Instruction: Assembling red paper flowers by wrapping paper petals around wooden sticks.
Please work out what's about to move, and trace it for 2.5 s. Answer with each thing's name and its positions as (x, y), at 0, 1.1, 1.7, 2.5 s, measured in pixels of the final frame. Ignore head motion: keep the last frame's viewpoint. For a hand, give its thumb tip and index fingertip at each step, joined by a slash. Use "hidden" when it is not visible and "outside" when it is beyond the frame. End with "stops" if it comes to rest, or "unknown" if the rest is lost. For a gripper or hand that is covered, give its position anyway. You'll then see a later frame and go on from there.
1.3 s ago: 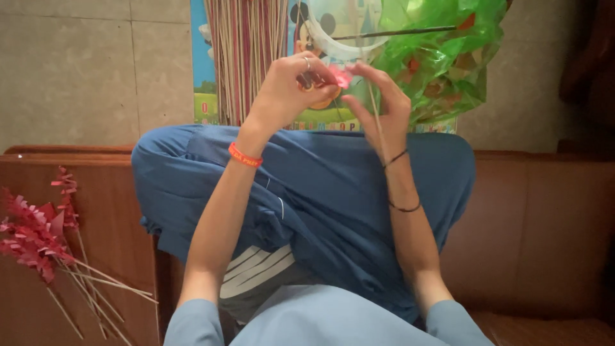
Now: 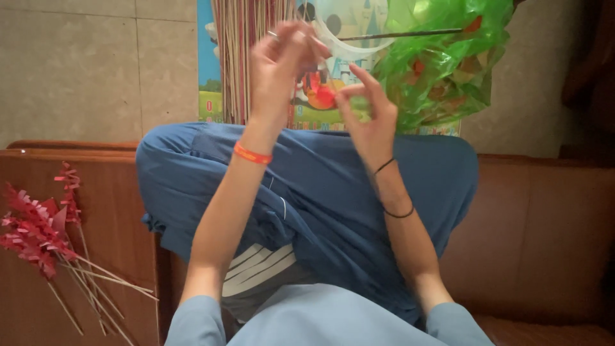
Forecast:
red fringed paper strip: (325, 96) (364, 62) (398, 45) (331, 170)
thin wooden stick with red tip: (296, 67) (356, 108) (346, 98) (335, 86)
left hand: (305, 35)/(313, 31) (368, 95)/(371, 84) (355, 81)/(360, 71) (336, 72)/(337, 61)
right hand: (340, 96)/(351, 69) (416, 45)/(417, 39) (428, 47)/(426, 51) (353, 182)/(350, 172)

